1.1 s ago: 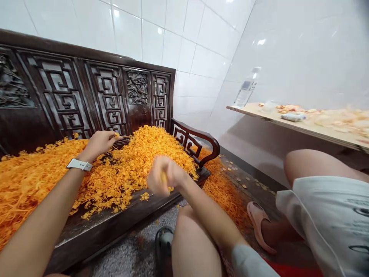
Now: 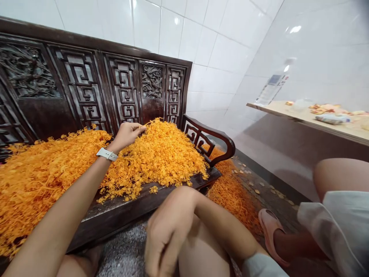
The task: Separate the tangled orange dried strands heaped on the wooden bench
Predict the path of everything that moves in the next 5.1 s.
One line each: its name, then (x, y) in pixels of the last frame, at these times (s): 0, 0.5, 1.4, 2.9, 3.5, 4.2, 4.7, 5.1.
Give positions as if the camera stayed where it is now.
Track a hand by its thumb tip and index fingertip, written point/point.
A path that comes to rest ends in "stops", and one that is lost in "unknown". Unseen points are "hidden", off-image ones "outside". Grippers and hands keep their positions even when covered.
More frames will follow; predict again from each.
orange dried flower sprig: (146, 125) (132, 101) (161, 132) (133, 123) (138, 110) (148, 133) (131, 118) (141, 115)
left hand: (146, 128)/(143, 135) (138, 111)/(138, 113) (162, 136)/(160, 131) (130, 122)/(128, 125) (138, 111)/(135, 117) (152, 139)/(146, 138) (133, 117)/(130, 126) (144, 115)/(136, 121)
right hand: outside/(180, 262) (157, 140)/(154, 143) (173, 133)/(169, 137) (137, 217)/(139, 210) (158, 141)/(158, 140) (167, 138)/(171, 145) (161, 142)/(154, 154) (162, 145)/(167, 144)

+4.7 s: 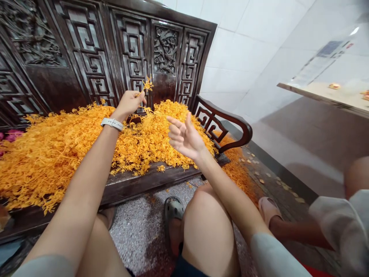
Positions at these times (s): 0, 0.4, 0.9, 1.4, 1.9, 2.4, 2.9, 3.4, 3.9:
orange dried flower sprig: (145, 94) (156, 90) (174, 104) (175, 105) (164, 107) (146, 98) (134, 77) (177, 94) (173, 85)
left hand: (147, 92)/(144, 103) (159, 90)/(151, 97) (173, 106)/(169, 108) (174, 107)/(172, 109) (165, 110)/(163, 111) (143, 99)/(142, 101) (135, 77)/(135, 86) (171, 95)/(169, 99) (167, 89)/(164, 93)
right hand: (180, 120)/(170, 132) (177, 126)/(181, 125) (170, 128)/(175, 121) (169, 130)/(170, 118) (170, 130)/(171, 134) (141, 196)/(135, 207) (162, 122)/(161, 120) (168, 121)/(175, 108) (161, 122)/(166, 131)

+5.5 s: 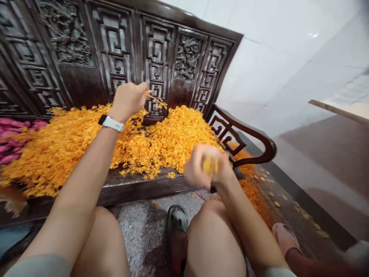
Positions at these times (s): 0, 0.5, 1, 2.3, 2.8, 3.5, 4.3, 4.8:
orange dried flower sprig: (153, 99) hidden hidden (171, 96) (189, 109) (172, 106) (164, 109) (178, 104)
right hand: (219, 188)/(202, 196) (195, 135)/(194, 138) (186, 140)/(191, 144) (187, 133)/(190, 126) (195, 132)/(196, 135) (198, 132)/(200, 139) (198, 131)/(199, 135) (210, 123)/(203, 127)

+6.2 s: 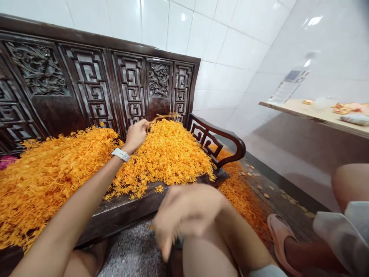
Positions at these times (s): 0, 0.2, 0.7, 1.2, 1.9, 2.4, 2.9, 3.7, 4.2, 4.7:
orange dried flower sprig: (158, 119) (142, 112) (159, 123) (171, 132) (133, 122) (151, 118) (119, 114) (150, 122) (138, 122) (139, 111)
left hand: (148, 127)/(151, 131) (141, 124)/(144, 127) (157, 129)/(157, 134) (162, 137)/(168, 135) (127, 121)/(131, 126) (149, 121)/(152, 126) (120, 111)/(125, 115) (152, 119)/(156, 125) (138, 123)/(142, 125) (135, 113)/(135, 112)
right hand: (166, 233)/(170, 236) (198, 210)/(187, 208) (165, 139)/(164, 137) (168, 139)/(170, 145) (168, 144)/(167, 152) (154, 146)/(153, 147) (158, 152)/(148, 157) (158, 143)/(165, 154) (151, 177)/(150, 182) (167, 149)/(170, 143)

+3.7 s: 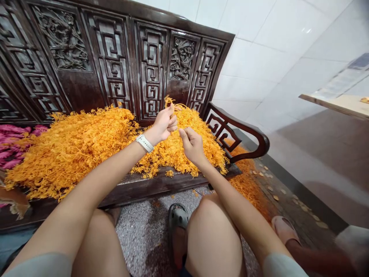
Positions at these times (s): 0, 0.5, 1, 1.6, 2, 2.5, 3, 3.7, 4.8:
orange dried flower sprig: (172, 105) (158, 106) (162, 93) (175, 102) (173, 105) (162, 105) (141, 94) (193, 127) (184, 141)
left hand: (174, 103)/(178, 110) (158, 107)/(161, 109) (157, 95)/(158, 93) (171, 102)/(174, 103) (173, 107)/(175, 107) (157, 104)/(158, 106) (141, 94)/(140, 94) (197, 140)/(196, 134) (182, 147)/(182, 137)
right hand: (179, 129)/(184, 141) (175, 160)/(172, 166) (184, 137)/(188, 131) (195, 129)/(187, 124) (180, 132)/(181, 138) (162, 150)/(167, 159) (160, 166)/(160, 162) (183, 139)/(188, 144) (185, 147)/(190, 157)

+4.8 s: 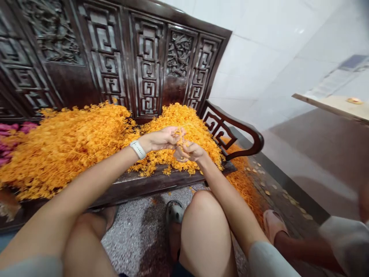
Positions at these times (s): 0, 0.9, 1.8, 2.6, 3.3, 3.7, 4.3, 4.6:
orange dried flower sprig: (180, 138) (138, 105) (116, 87) (205, 114) hidden hidden hidden hidden
left hand: (178, 145)/(178, 135) (148, 116)/(140, 107) (137, 100)/(140, 98) (232, 145)/(226, 134) (200, 125)/(200, 121) (130, 137)/(132, 133) (134, 144)/(131, 136) (140, 146)/(139, 139)
right hand: (181, 144)/(185, 155) (158, 133)/(156, 139) (169, 119)/(174, 125) unknown

